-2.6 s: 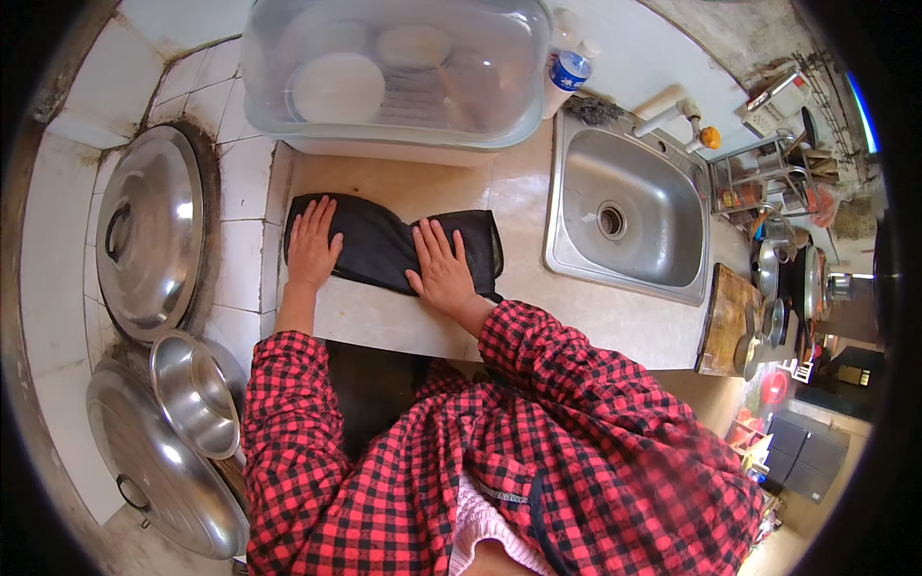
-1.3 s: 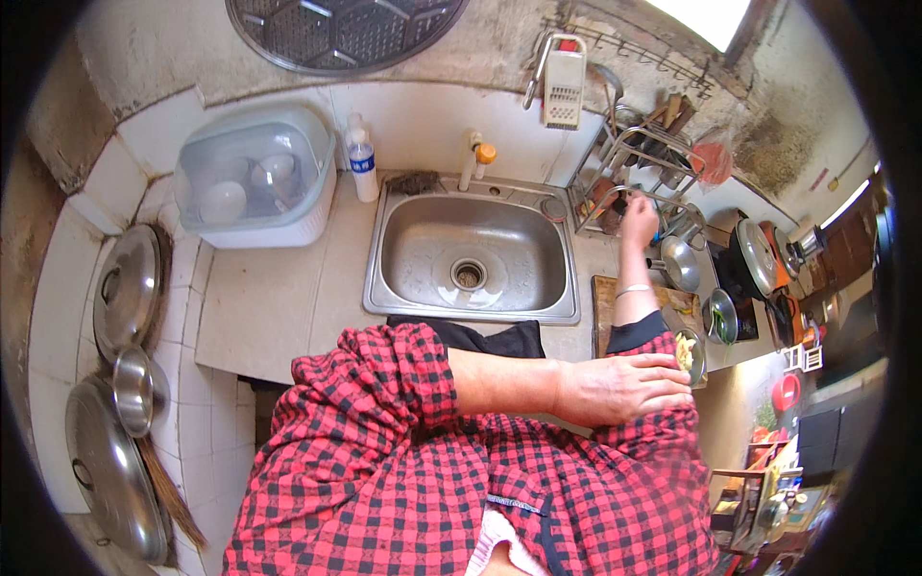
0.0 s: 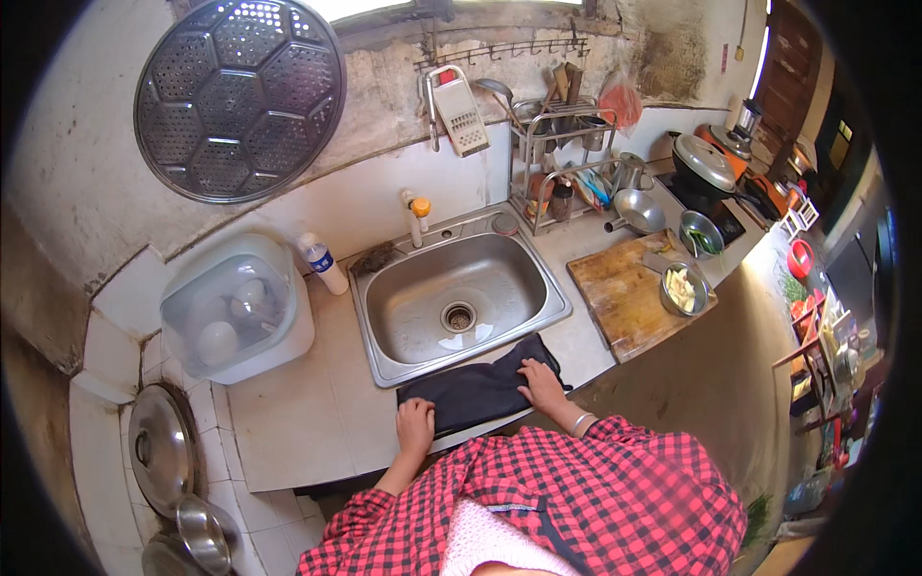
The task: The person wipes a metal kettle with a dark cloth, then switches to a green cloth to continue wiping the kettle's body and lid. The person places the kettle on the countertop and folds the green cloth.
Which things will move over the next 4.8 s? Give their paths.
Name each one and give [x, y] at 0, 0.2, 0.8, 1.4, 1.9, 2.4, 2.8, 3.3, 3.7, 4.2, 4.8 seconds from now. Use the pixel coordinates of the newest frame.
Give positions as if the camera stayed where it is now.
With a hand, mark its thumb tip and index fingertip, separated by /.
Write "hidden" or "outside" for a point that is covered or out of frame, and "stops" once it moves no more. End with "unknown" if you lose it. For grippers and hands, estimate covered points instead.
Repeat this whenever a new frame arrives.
dark cloth with green underside: [475, 389] [498, 381] [444, 408] [361, 436] [495, 384] [486, 390] [373, 427] [412, 414] [511, 378] [427, 411] [350, 438]
left hand: [431, 416]/[428, 408] [464, 396]/[456, 382] [412, 435]/[398, 410] [334, 464]/[314, 442] [473, 409]/[463, 383] [460, 417]/[454, 389] [343, 454]/[333, 428] [395, 431]/[378, 407] [499, 394]/[484, 368] [407, 435]/[395, 407] [336, 462]/[315, 438]
right hand: [520, 389]/[520, 371] [545, 382]/[545, 359] [481, 417]/[476, 390] [393, 447]/[378, 427] [535, 391]/[524, 368] [529, 393]/[526, 364] [405, 432]/[392, 408] [456, 417]/[445, 392] [557, 376]/[551, 350] [470, 417]/[461, 391] [389, 440]/[374, 423]

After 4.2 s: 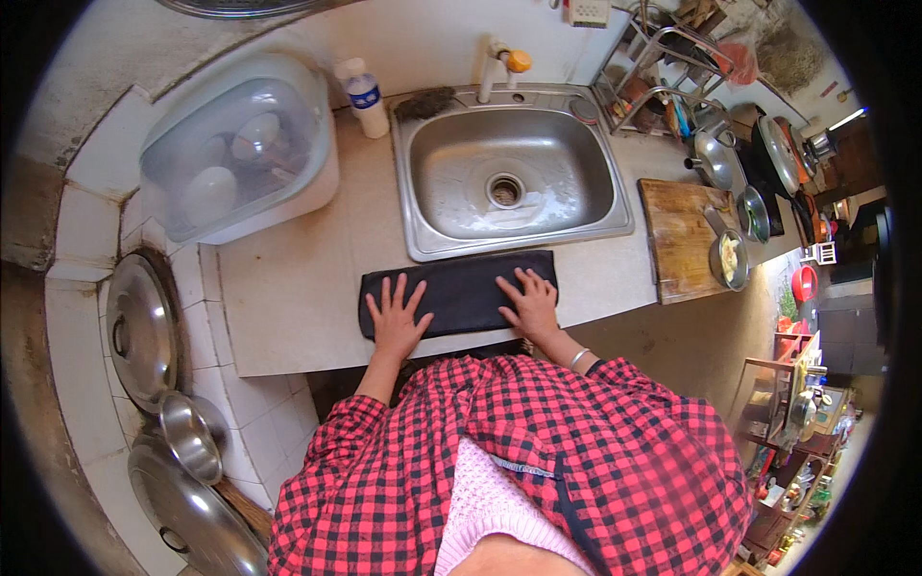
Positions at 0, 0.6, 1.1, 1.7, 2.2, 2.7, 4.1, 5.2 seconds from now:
dark cloth with green underside: [458, 294] [359, 312] [527, 280] [490, 290] [357, 309] [466, 292] [395, 308] [542, 284]
left hand: [429, 317]/[422, 283] [340, 338]/[320, 308] [510, 298]/[496, 264] [463, 315]/[454, 279] [322, 340]/[309, 311] [429, 303]/[425, 279] [361, 332]/[349, 303] [503, 299]/[496, 274]
right hand: [503, 309]/[501, 280] [408, 321]/[394, 299] [578, 292]/[572, 268] [538, 305]/[533, 276] [394, 321]/[383, 293] [518, 307]/[510, 274] [430, 323]/[429, 284] [685, 201]/[677, 204]

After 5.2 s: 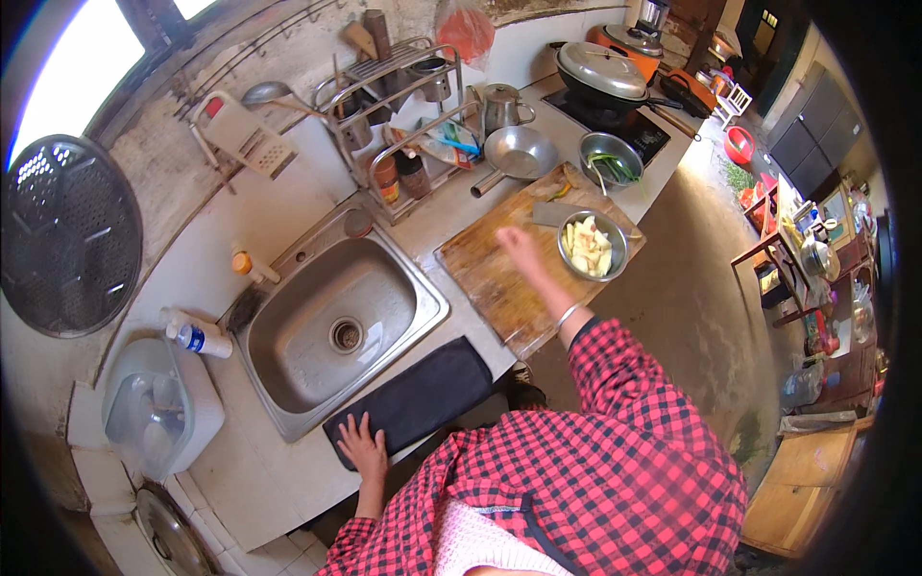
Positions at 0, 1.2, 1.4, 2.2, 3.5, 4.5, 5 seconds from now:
dark cloth with green underside: [412, 400] [403, 430] [403, 430] [416, 397] [299, 451] [353, 385] [366, 381]
metal kettle: [498, 109] [504, 103] [520, 88] [458, 269] [373, 414] [382, 379] [389, 370]
left hand: [381, 432]/[364, 415] [390, 451]/[360, 445] [384, 450]/[358, 447] [347, 424]/[336, 435] [300, 463]/[307, 448] [358, 368]/[349, 359] [379, 361]/[367, 348]
right hand: [496, 233]/[498, 237] [521, 107]/[523, 122] [542, 96]/[545, 113] [535, 253]/[542, 278] [426, 406]/[437, 401] [420, 395]/[427, 392] [424, 387]/[432, 382]

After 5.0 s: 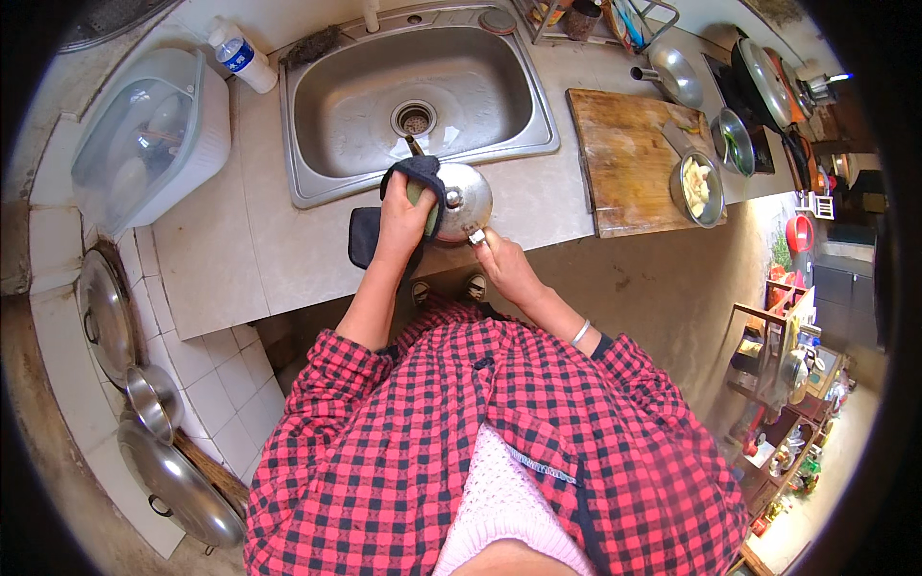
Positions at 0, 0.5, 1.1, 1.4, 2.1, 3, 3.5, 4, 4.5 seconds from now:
dark cloth with green underside: [403, 204] [412, 186] [428, 182] [440, 186] [459, 177] [460, 173] [438, 182] [440, 186] [435, 206]
metal kettle: [455, 203] [460, 194] [462, 195] [473, 190] [476, 189] [481, 185] [479, 180] [490, 174] [500, 173]
left hand: [435, 186]/[423, 164] [421, 154]/[420, 140] [447, 142]/[442, 137] [459, 173]/[449, 154] [490, 172]/[482, 147] [495, 148]/[479, 138] [444, 148]/[440, 135] [450, 152]/[455, 146] [464, 201]/[453, 181]
right hand: [474, 244]/[481, 243] [478, 235]/[486, 238] [482, 231]/[490, 233] [485, 227]/[493, 229] [489, 222]/[497, 224] [492, 219]/[500, 221] [496, 217]/[500, 219] [495, 214]/[499, 222] [513, 210]/[515, 223]

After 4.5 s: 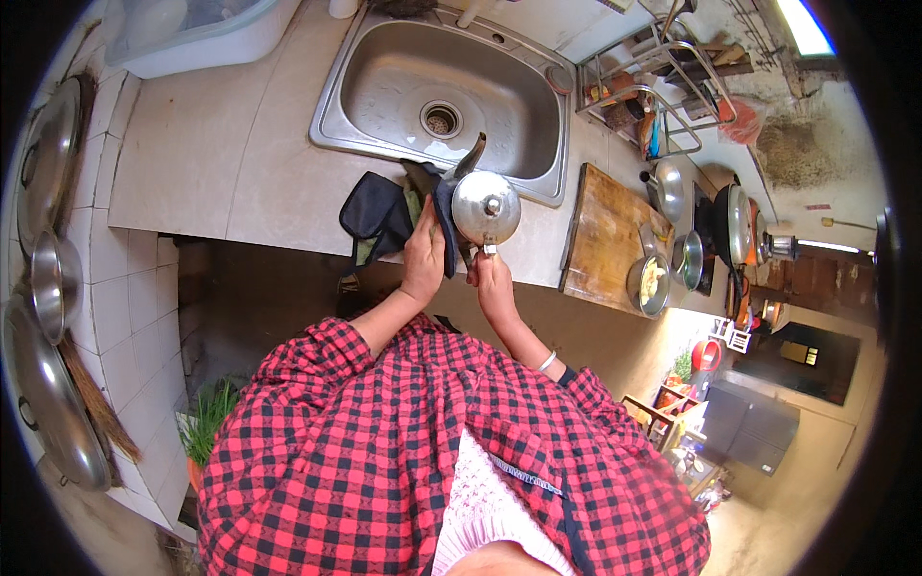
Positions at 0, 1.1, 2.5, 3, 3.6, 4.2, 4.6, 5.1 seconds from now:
dark cloth with green underside: [403, 213] [421, 186] [407, 178] [419, 185] [412, 164] [390, 160] [404, 189] [405, 189]
metal kettle: [483, 209] [471, 223] [466, 235] [468, 247] [449, 236] [453, 243] [458, 245] [462, 246]
left hand: [437, 221]/[433, 195] [471, 156]/[460, 141] [422, 185]/[431, 164] [442, 196]/[450, 184] [444, 178]/[443, 161] [384, 128]/[409, 126] [391, 224]/[399, 206] [420, 221]/[432, 204]
right hand: [481, 250]/[474, 263] [483, 264]/[481, 267] [505, 259]/[489, 276] [501, 270]/[482, 287] [478, 264]/[462, 282] [489, 269]/[471, 288] stops

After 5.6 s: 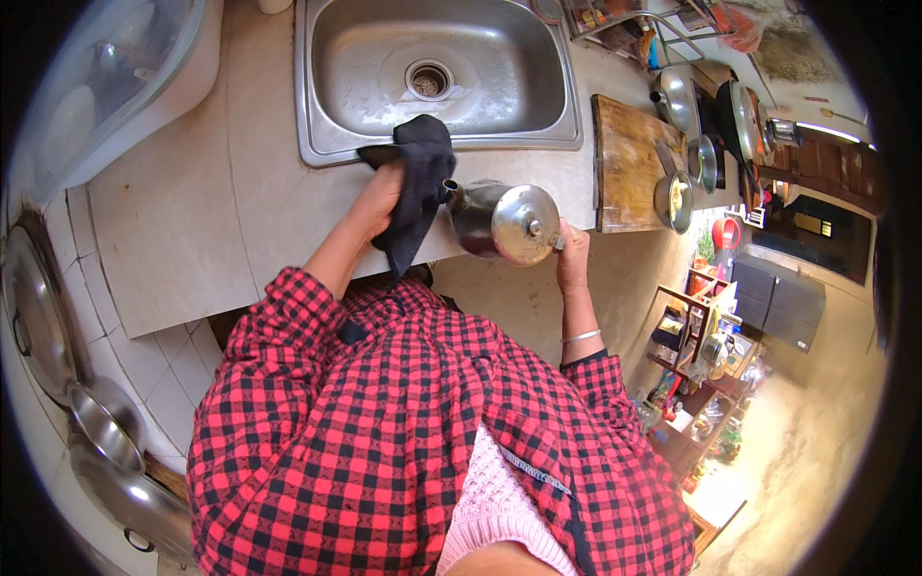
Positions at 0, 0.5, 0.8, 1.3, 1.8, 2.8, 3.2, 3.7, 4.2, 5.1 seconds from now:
dark cloth with green underside: [415, 184] [439, 172] [428, 163] [433, 181] [443, 201] [459, 187] [454, 180] [369, 209] [597, 220] [506, 210]
metal kettle: [509, 223] [513, 224] [510, 220] [523, 210] [521, 219] [535, 224] [534, 224] [538, 207] stops
left hand: [414, 160]/[430, 157] [473, 198]/[479, 181] [456, 157]/[457, 145] [455, 214]/[468, 193] [480, 271]/[486, 243] [482, 243]/[482, 205] [488, 186]/[491, 168] [336, 211]/[357, 171] [608, 259]/[608, 215] [492, 199]/[477, 150]
right hand: [561, 216]/[555, 245] [565, 208]/[565, 238] [568, 214]/[560, 243] [555, 227]/[531, 254] [532, 242]/[504, 267] [518, 234]/[489, 258] [517, 228]/[490, 256] [534, 230]/[518, 232] [591, 265]/[587, 236] [510, 184]/[510, 156]

